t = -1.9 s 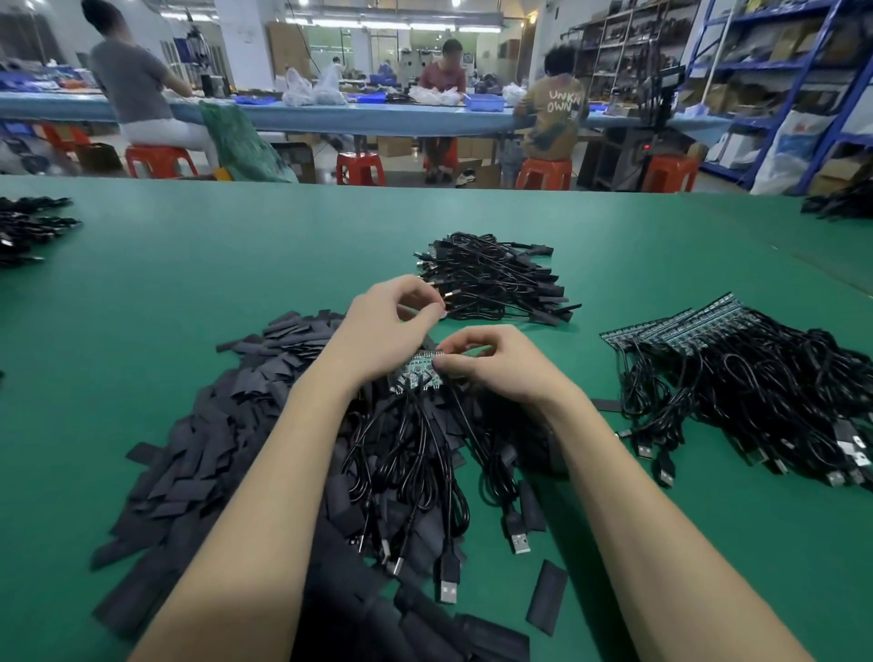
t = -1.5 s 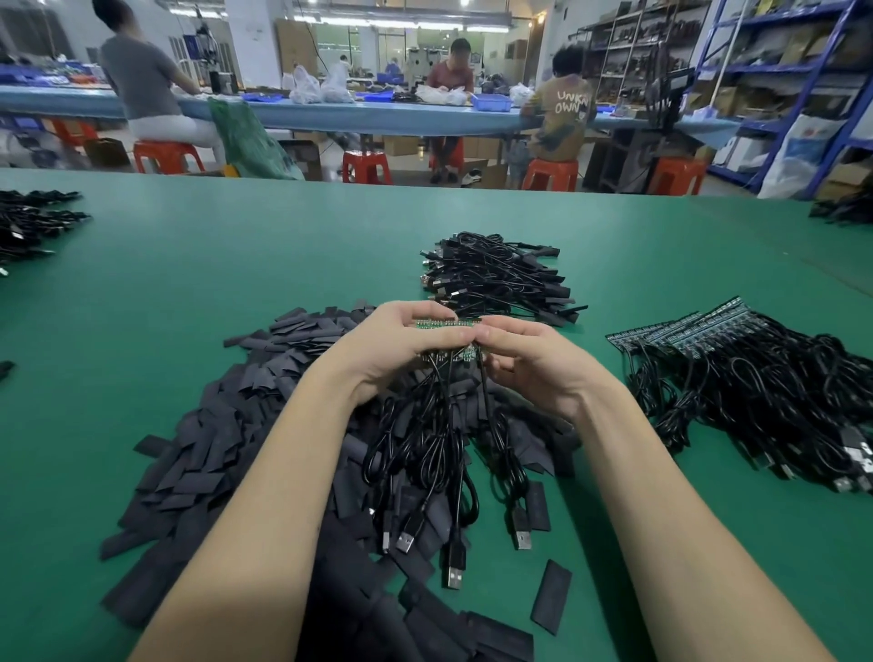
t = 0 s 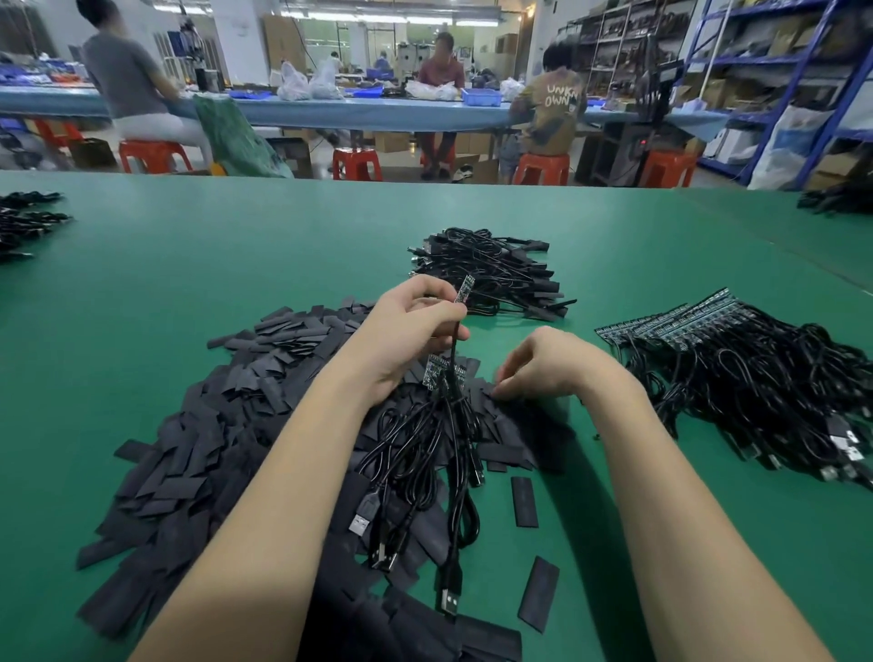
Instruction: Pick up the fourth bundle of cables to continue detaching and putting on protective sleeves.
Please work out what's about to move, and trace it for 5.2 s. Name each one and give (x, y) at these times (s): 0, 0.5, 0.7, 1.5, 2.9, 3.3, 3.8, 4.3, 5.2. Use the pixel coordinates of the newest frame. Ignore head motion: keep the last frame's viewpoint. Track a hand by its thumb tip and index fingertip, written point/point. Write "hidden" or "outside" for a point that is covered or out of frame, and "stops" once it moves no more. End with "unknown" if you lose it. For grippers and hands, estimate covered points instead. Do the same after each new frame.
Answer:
black USB cable with circuit board: (460, 410) (461, 406) (461, 413) (460, 422) (474, 372) (469, 373) (489, 341) (514, 237) hidden
flat black protective sleeve: hidden (520, 279) (521, 279) (509, 310) (489, 289) (481, 293) (518, 277) (578, 227) hidden
left hand: (462, 312)/(458, 303) (468, 311)/(452, 302) (474, 319)/(455, 310) (471, 346)/(451, 326) (479, 314)/(471, 311) (477, 317)/(469, 315) (515, 338)/(495, 320) (513, 244)/(520, 227) (465, 319)/(463, 319)
right hand: (488, 397)/(498, 391) (514, 280)/(505, 271) (515, 280)/(509, 265) (507, 318)/(495, 299) (498, 278)/(498, 256) (483, 285)/(485, 265) (526, 271)/(532, 266) (561, 305)/(543, 311) (454, 367)/(454, 367)

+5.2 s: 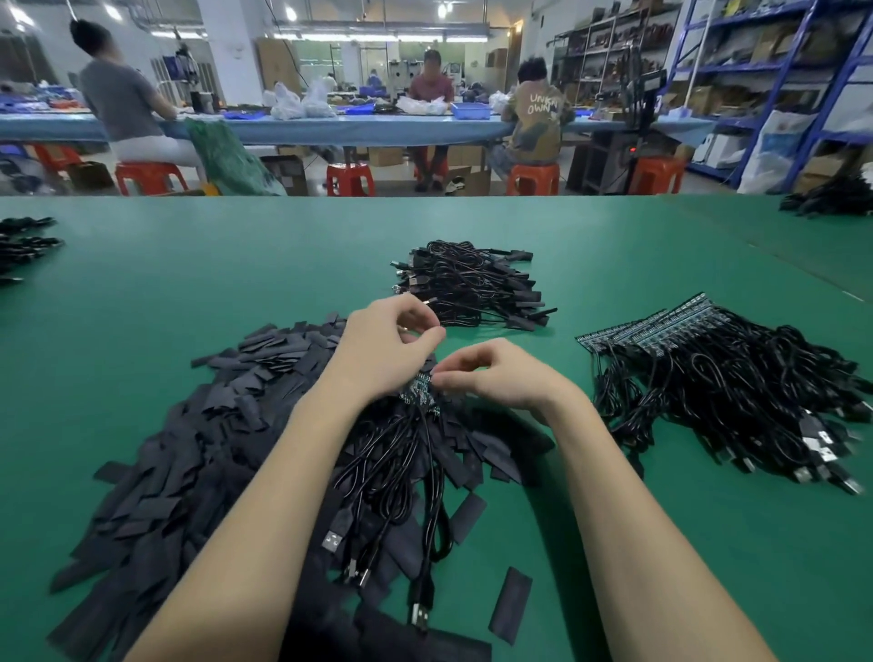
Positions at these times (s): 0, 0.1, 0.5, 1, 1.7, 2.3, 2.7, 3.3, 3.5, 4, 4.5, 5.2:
black USB cable with circuit board: (357, 468) (354, 473) (362, 458) (363, 450) (374, 444) (383, 428) (380, 428) (378, 432) stops
black USB cable with circuit board: (435, 515) (437, 520) (430, 497) (419, 490) (444, 494) (460, 511) (480, 554) stops
black USB cable with circuit board: (378, 480) (375, 485) (386, 471) (383, 466) (402, 457) (408, 462) (411, 478) stops
black USB cable with circuit board: (397, 496) (394, 502) (403, 484) (400, 477) (423, 477) (433, 489) (434, 524) stops
left hand: (440, 332)/(439, 332) (437, 330)/(427, 330) (431, 344)/(426, 341) (418, 332)/(414, 324) (443, 338)/(432, 324) (420, 318)/(414, 314) (410, 316)/(404, 313) (424, 325)/(425, 321) (427, 328)/(432, 325) (433, 335)/(435, 328) (431, 348)/(438, 343) (433, 336)/(429, 326)
right hand: (432, 379)/(432, 379) (434, 385)/(437, 381) (429, 345)/(423, 347) (432, 333)/(424, 334) (435, 313)/(430, 322) (450, 295)/(446, 313) (442, 401)/(413, 393) (449, 315)/(457, 305) (459, 298)/(459, 285) (451, 303)/(461, 289) (457, 322)/(458, 302) (460, 317)/(452, 301)

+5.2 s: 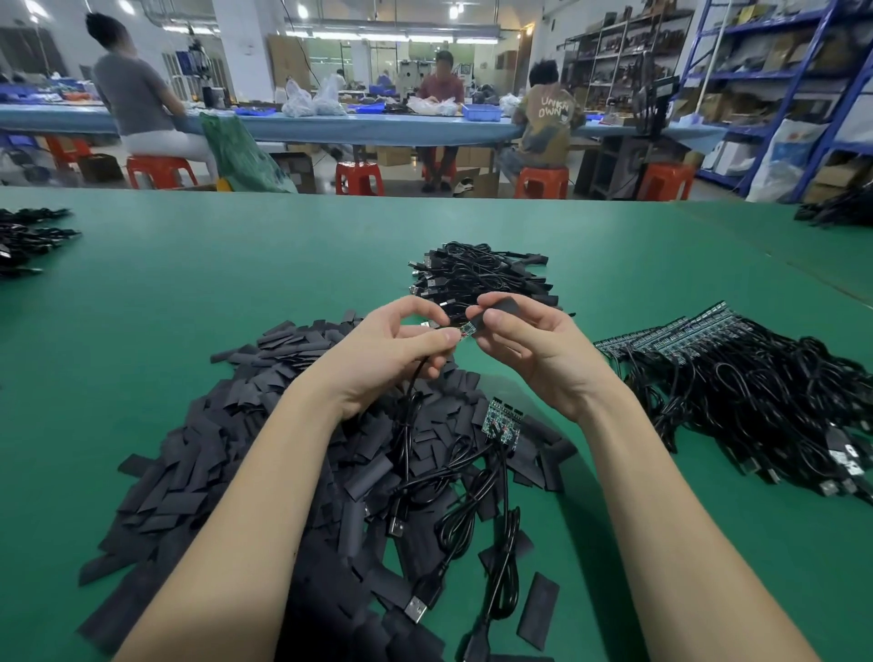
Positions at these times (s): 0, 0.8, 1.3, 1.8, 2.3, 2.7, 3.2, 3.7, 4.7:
black USB cable with circuit board: (404, 437) (423, 420) (422, 418) (425, 420) (437, 418) (437, 418) (448, 383) (452, 309) hidden
flat black protective sleeve: (494, 313) (485, 312) (482, 316) (477, 318) (474, 318) (472, 322) (491, 303) (544, 279) hidden
left hand: (457, 338)/(453, 328) (461, 339)/(454, 329) (460, 343)/(461, 334) (463, 346)/(455, 332) (468, 345)/(462, 329) (470, 341)/(461, 332) (473, 392)/(458, 358) (461, 320)/(465, 306) (490, 341)/(489, 345)
right hand: (486, 319)/(479, 303) (475, 311)/(469, 310) (473, 314)/(467, 318) (465, 321)/(456, 327) (467, 309)/(473, 290) (467, 309)/(470, 293) (489, 288)/(497, 275) (554, 300)/(537, 313) (502, 397)/(511, 411)

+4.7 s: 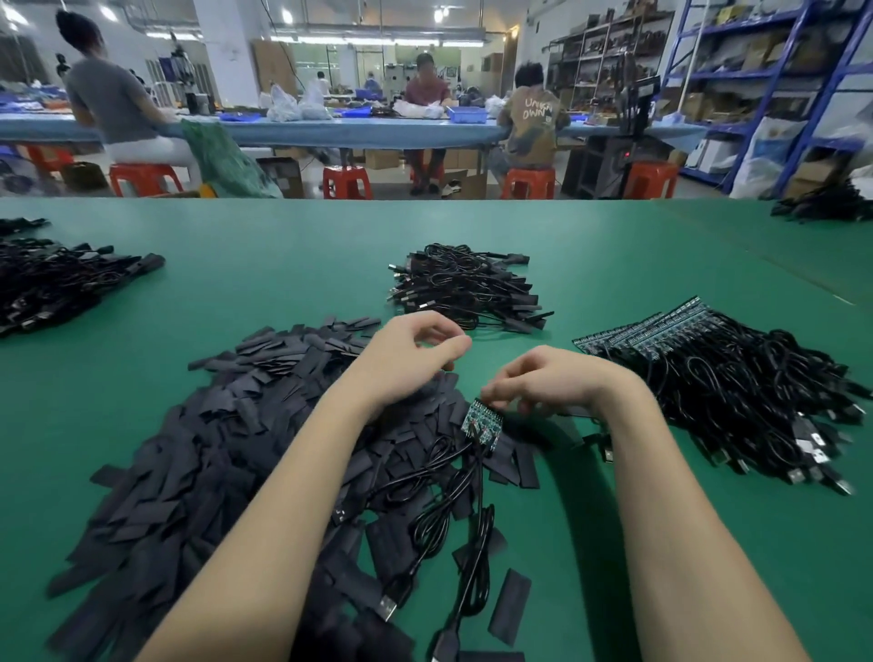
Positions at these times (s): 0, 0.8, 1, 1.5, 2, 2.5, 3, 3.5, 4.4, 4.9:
black USB cable with circuit board: (476, 556) (461, 496) (455, 487) (450, 457) (441, 448) (439, 451) (436, 454) (432, 454) (423, 466) (411, 462)
black USB cable with circuit board: (409, 482) (410, 451) (406, 446) (394, 441) (388, 436) (387, 440) (385, 447) stops
black USB cable with circuit board: (431, 525) (440, 482) (434, 484) (437, 449) (430, 429) (428, 431) (424, 436) (421, 436) (412, 446) (404, 443)
flat black protective sleeve: hidden hidden hidden hidden hidden (471, 399) (486, 323) (485, 308) (480, 333) (464, 327)
left hand: (467, 341)/(465, 345) (452, 357)/(458, 351) (437, 346)/(449, 339) (467, 366)/(463, 352) (449, 342)/(441, 337) (459, 345)/(455, 345) (459, 353)/(462, 353) (456, 349)/(459, 355) (453, 375)/(456, 372) (453, 362)/(449, 359)
right hand: (480, 396)/(490, 410) (457, 355)/(455, 350) (451, 356)/(453, 352) (448, 332)/(450, 327) (485, 446)/(485, 422) (478, 400)/(479, 393) (483, 323)/(498, 320) (484, 306)/(480, 294) (478, 335)/(469, 320) (463, 332)/(458, 316)

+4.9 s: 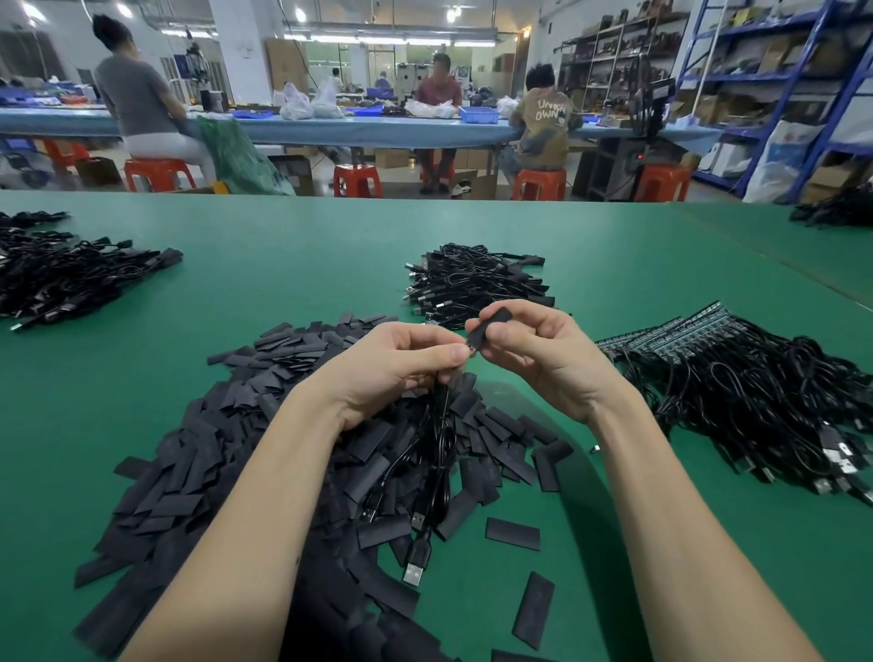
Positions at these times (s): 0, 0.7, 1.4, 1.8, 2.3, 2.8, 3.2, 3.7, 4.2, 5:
black USB cable with circuit board: (438, 461) (444, 457) (443, 458) (444, 459) (449, 453) (450, 457) (450, 457) (468, 401) (473, 260) hidden
black USB cable with circuit board: (406, 450) (406, 442) (406, 444) (407, 443) (411, 439) (412, 438) (413, 438) (413, 448) (408, 443) (416, 435)
black USB cable with circuit board: (428, 442) (429, 427) (430, 428) (430, 429) (434, 423) (433, 423) (433, 424) (454, 486) (446, 472) (452, 464)
flat black protective sleeve: (488, 328) (491, 322) (492, 324) (484, 327) (469, 322) (474, 323) (471, 318) (500, 288) (522, 234) hidden
left hand: (476, 363)/(472, 359) (467, 352)/(468, 345) (466, 348)/(471, 337) (469, 352)/(465, 342) (463, 339)/(454, 334) (467, 340)/(457, 335) (468, 334)/(457, 328) (450, 364)/(440, 348) (428, 356)/(428, 340) (449, 345)/(442, 332)
right hand: (488, 333)/(483, 316) (491, 318)/(483, 315) (487, 325)/(481, 317) (480, 332)/(471, 324) (471, 310)/(474, 289) (484, 310)/(480, 296) (476, 306)/(474, 287) (484, 307)/(476, 309) (498, 231)/(494, 238) (449, 339)/(449, 343)

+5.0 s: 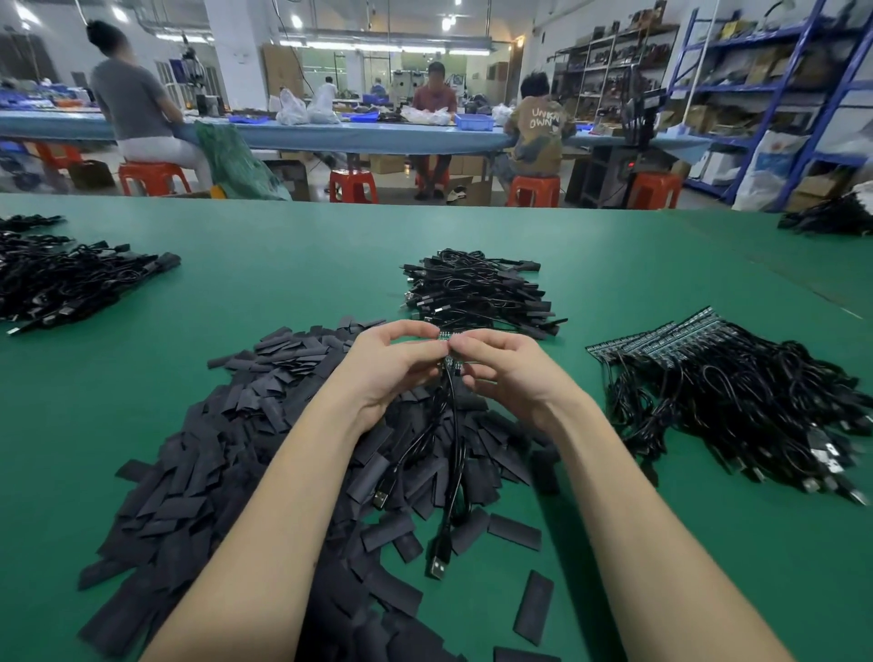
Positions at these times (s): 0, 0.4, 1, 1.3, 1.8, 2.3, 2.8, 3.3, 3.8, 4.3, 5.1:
black USB cable with circuit board: (416, 437) (420, 448) (437, 428) (441, 418) (440, 416) (429, 412) (422, 425) (403, 443) (414, 434) (423, 422) (430, 422)
black USB cable with circuit board: (454, 464) (463, 480) (478, 471) (481, 471) (464, 492) (456, 502) stops
flat black protective sleeve: hidden hidden hidden hidden hidden (501, 313) (508, 315) (506, 347) (499, 338) (504, 335) (497, 337)
left hand: (448, 349)/(442, 336) (452, 354)/(453, 336) (477, 336)/(472, 337) (455, 359)/(448, 346) (451, 337)/(435, 331) (464, 341)/(457, 338) (474, 350)/(473, 346) (472, 382)/(475, 376) (472, 365)/(473, 362) (475, 364)/(472, 357) (482, 359)/(479, 358)
right hand: (449, 343)/(449, 346) (459, 349)/(451, 346) (454, 342)/(450, 336) (459, 325)/(452, 331) (483, 386)/(486, 382) (488, 326)/(487, 305) (497, 327)/(497, 303) (506, 364)/(487, 339) (490, 358)/(488, 332) (503, 335)/(499, 329) (492, 335)/(488, 335)

